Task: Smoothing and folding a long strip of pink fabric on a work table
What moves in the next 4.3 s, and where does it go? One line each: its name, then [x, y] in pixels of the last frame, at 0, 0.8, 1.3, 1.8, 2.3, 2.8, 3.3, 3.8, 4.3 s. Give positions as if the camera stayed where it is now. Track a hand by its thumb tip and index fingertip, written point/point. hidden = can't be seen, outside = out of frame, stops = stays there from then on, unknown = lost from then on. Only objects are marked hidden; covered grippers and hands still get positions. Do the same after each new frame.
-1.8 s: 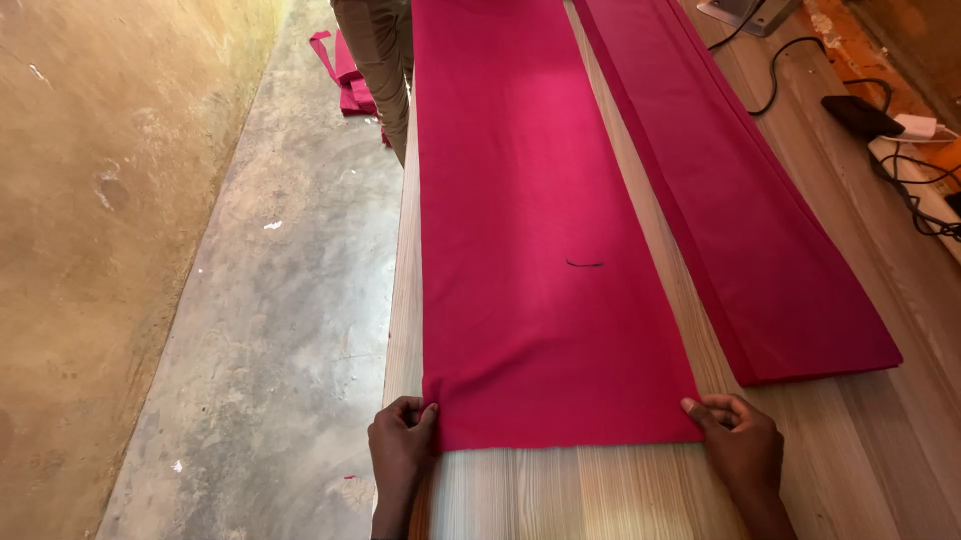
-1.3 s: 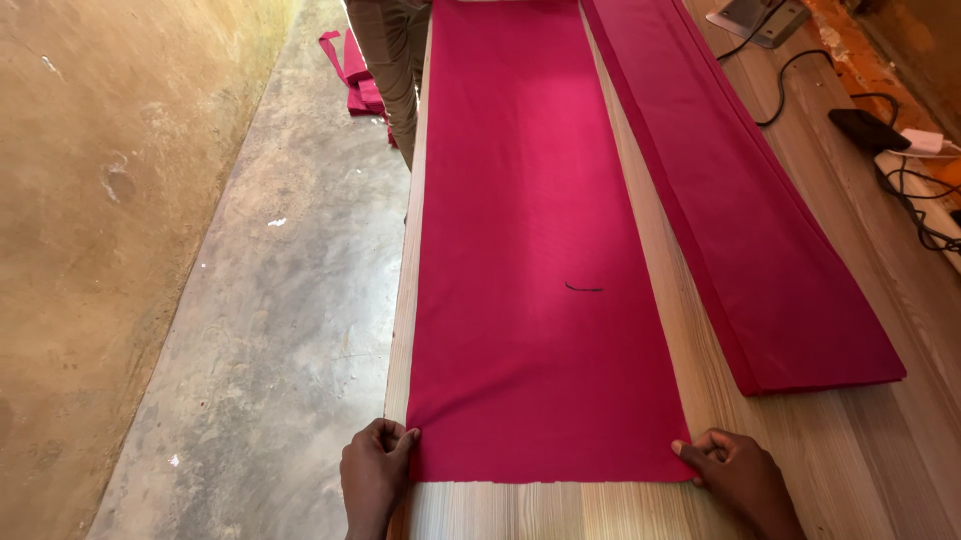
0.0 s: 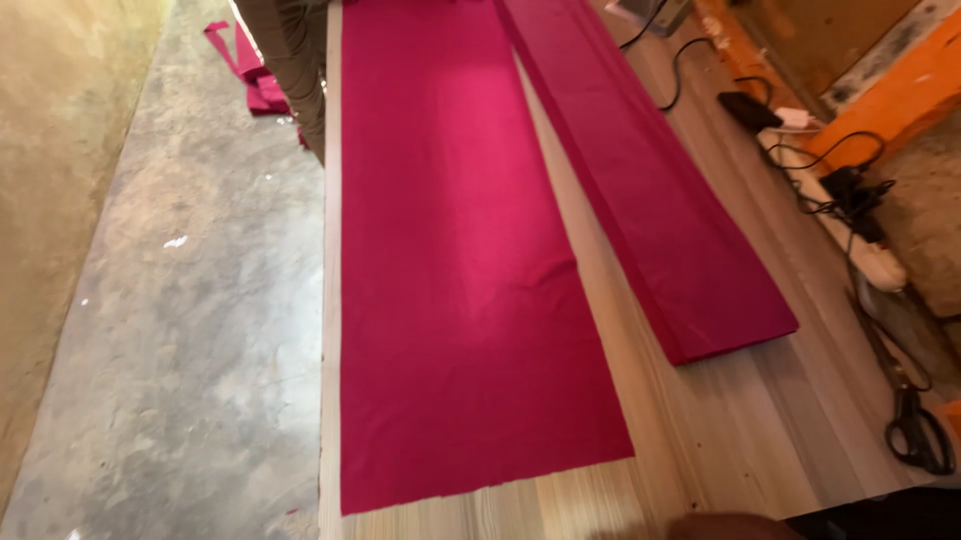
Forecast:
pink fabric panel: [653, 187] [648, 168] [647, 168] [629, 155] [501, 219] [452, 231] [458, 247] [471, 263] [476, 269]
right hand: [670, 529]/[662, 539] [705, 328]/[706, 322] [689, 320]/[731, 338] [723, 303]/[736, 313] [664, 308]/[637, 338] [511, 307]/[499, 294] [617, 343]/[610, 330] [636, 349]/[641, 366] [633, 369]/[641, 385]

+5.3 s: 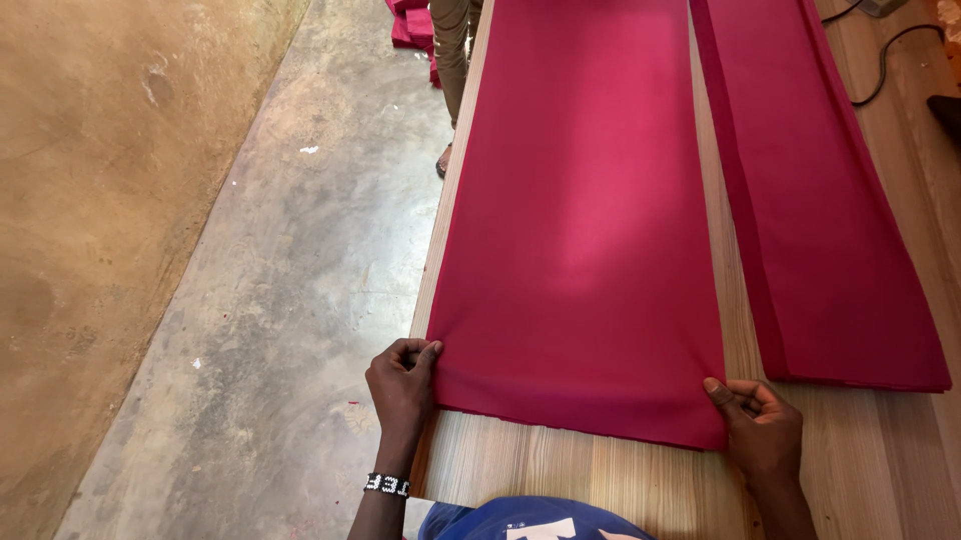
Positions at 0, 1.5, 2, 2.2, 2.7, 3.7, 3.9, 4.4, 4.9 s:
pink fabric panel: [583, 225] [574, 221] [570, 217] [575, 201] stops
pink fabric panel: [811, 202] [811, 202] [811, 202] [811, 202] [811, 202] [840, 158] [844, 149] [772, 165] [702, 221]
left hand: [437, 343]/[436, 348] [429, 352]/[425, 361] [416, 382]/[409, 394] [445, 301]/[430, 313] [519, 207]/[504, 211] [582, 345]/[577, 314] [632, 335]/[628, 311] [701, 311]/[675, 337] [619, 348]/[620, 339]
right hand: [710, 384]/[719, 392] [683, 390]/[698, 414] [695, 415]/[724, 424] [634, 364]/[655, 357] [609, 365]/[625, 366] [833, 332]/[849, 342] [900, 330]/[918, 336] [701, 366]/[713, 361] [640, 359]/[649, 360]

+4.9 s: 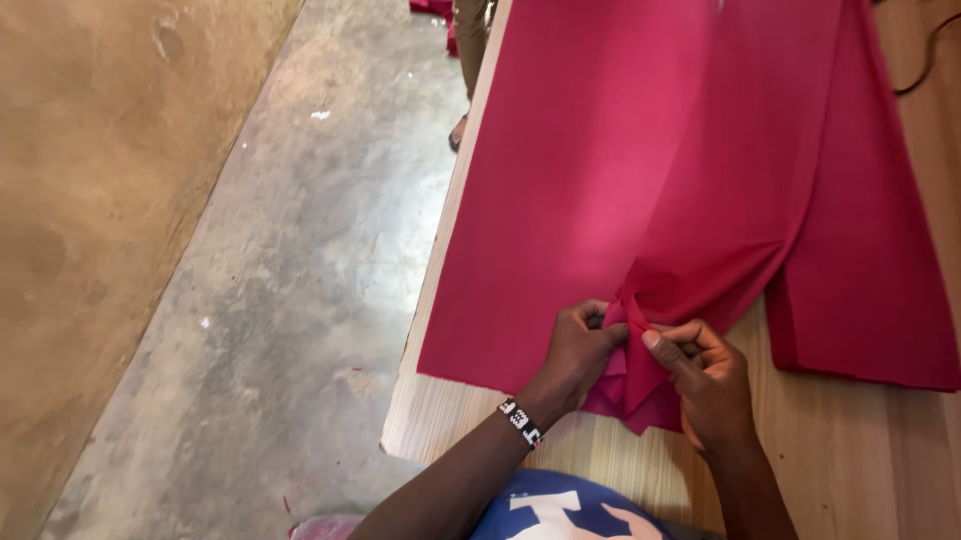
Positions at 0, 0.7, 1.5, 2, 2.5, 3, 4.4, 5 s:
pink fabric panel: [728, 202] [727, 202] [737, 198] [719, 206] [641, 196] [602, 187] [597, 197] [597, 200]
left hand: [628, 329]/[630, 320] [611, 323]/[621, 321] [609, 328]/[624, 323] [611, 312]/[619, 315] [483, 269]/[473, 290] [450, 314]/[456, 328] [437, 326]/[436, 332] [435, 332]/[433, 339]
right hand: [649, 340]/[659, 342] [654, 339]/[661, 343] [675, 330]/[683, 338] [770, 326]/[783, 342] [804, 324]/[821, 343] [736, 348]/[754, 343] [697, 391]/[712, 404] [698, 395]/[715, 410]

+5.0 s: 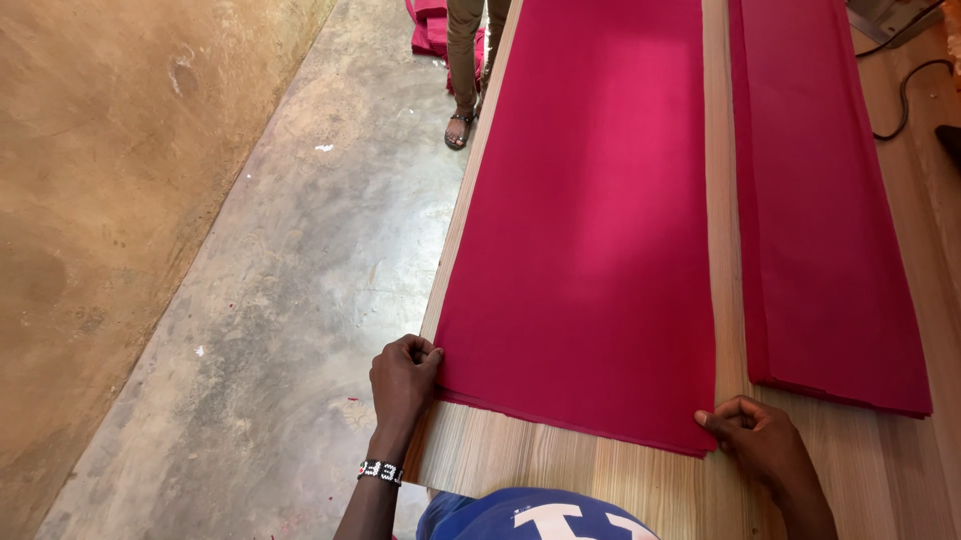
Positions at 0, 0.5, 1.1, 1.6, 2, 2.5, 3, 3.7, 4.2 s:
pink fabric panel: [593, 225] [591, 228] [590, 224] [598, 235] [598, 235] [598, 235] [598, 235] [598, 235] [585, 248]
left hand: [437, 353]/[434, 361] [431, 351]/[431, 359] [435, 344]/[427, 351] [820, 495]/[738, 518] [657, 402]/[640, 406] [629, 382]/[607, 394] [582, 370]/[567, 385] [514, 415]/[518, 401] [516, 409]/[512, 406]
right hand: [696, 415]/[713, 431] [693, 419]/[711, 432] [690, 418]/[716, 433] [716, 409]/[729, 428] [743, 356]/[780, 338] [763, 354]/[780, 353] [769, 351]/[778, 352] [614, 432]/[611, 421] [616, 429]/[615, 422]

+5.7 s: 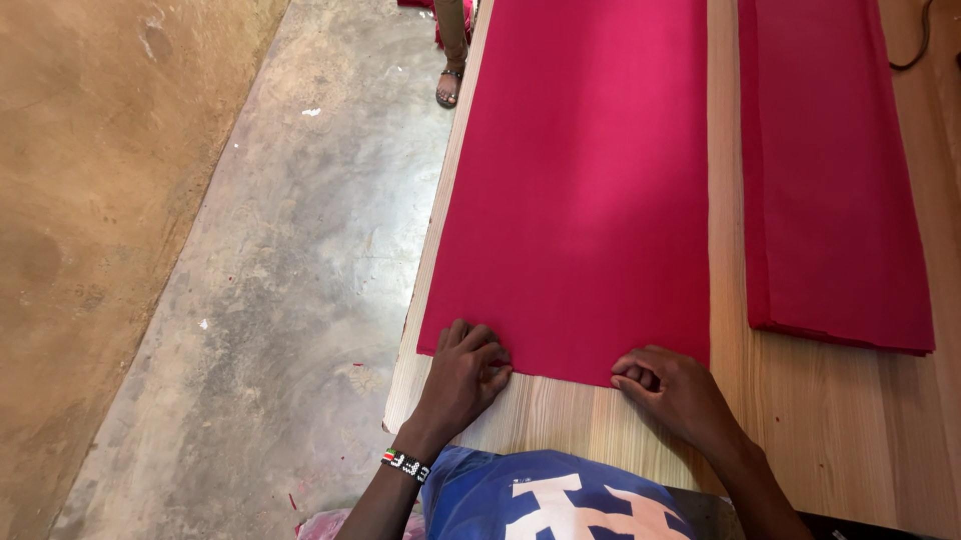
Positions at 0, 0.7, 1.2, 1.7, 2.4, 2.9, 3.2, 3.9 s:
pink fabric panel: [829, 180] [829, 180] [830, 170] [835, 171] [752, 132] [713, 155] [634, 104] [581, 158]
left hand: [510, 368]/[505, 361] [515, 364]/[507, 362] [536, 346]/[525, 344] [537, 339]/[531, 337] [726, 285]/[716, 252] [532, 234]/[511, 212] [644, 165]/[599, 177] [555, 88]/[513, 115]
right hand: [614, 385]/[611, 376] [681, 317]/[694, 307] [794, 294]/[796, 294] [797, 288]/[811, 294] [816, 271]/[828, 272] [946, 269]/[911, 282] [604, 270]/[607, 267] [685, 238]/[660, 231]

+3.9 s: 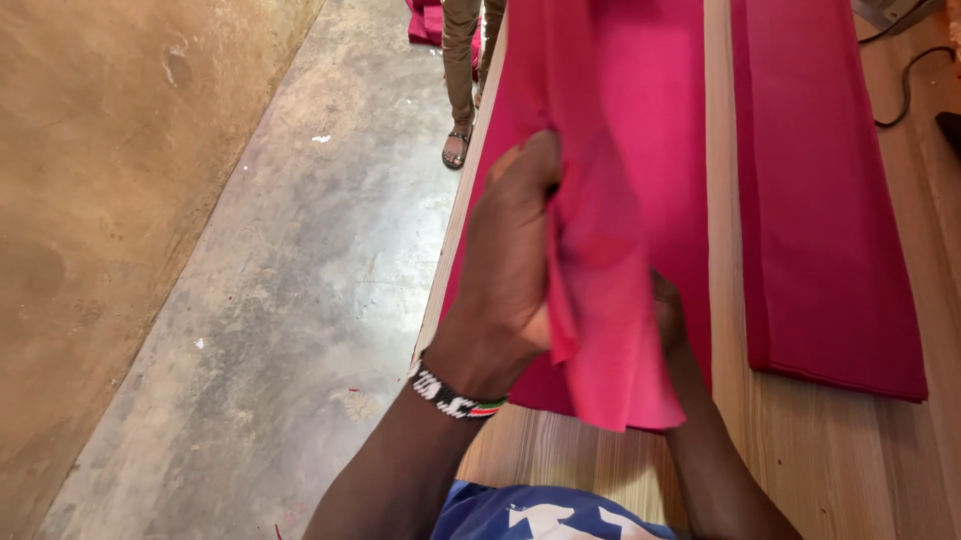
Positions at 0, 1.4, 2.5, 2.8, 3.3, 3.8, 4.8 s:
pink fabric panel: [593, 210] [608, 249] [598, 257] [599, 254] [597, 253] [602, 242] [593, 244]
left hand: [583, 162]/[544, 186] [460, 304]/[464, 317] [447, 343]/[443, 346] [448, 348]/[444, 351] [442, 346]/[437, 350] [431, 327]/[432, 334] [438, 349]/[440, 356]
right hand: [690, 287]/[665, 278] [724, 365]/[730, 365] [717, 392]/[728, 390] [717, 396]/[727, 399] [714, 397]/[724, 401] [747, 389]/[753, 389] [715, 400]/[724, 404]

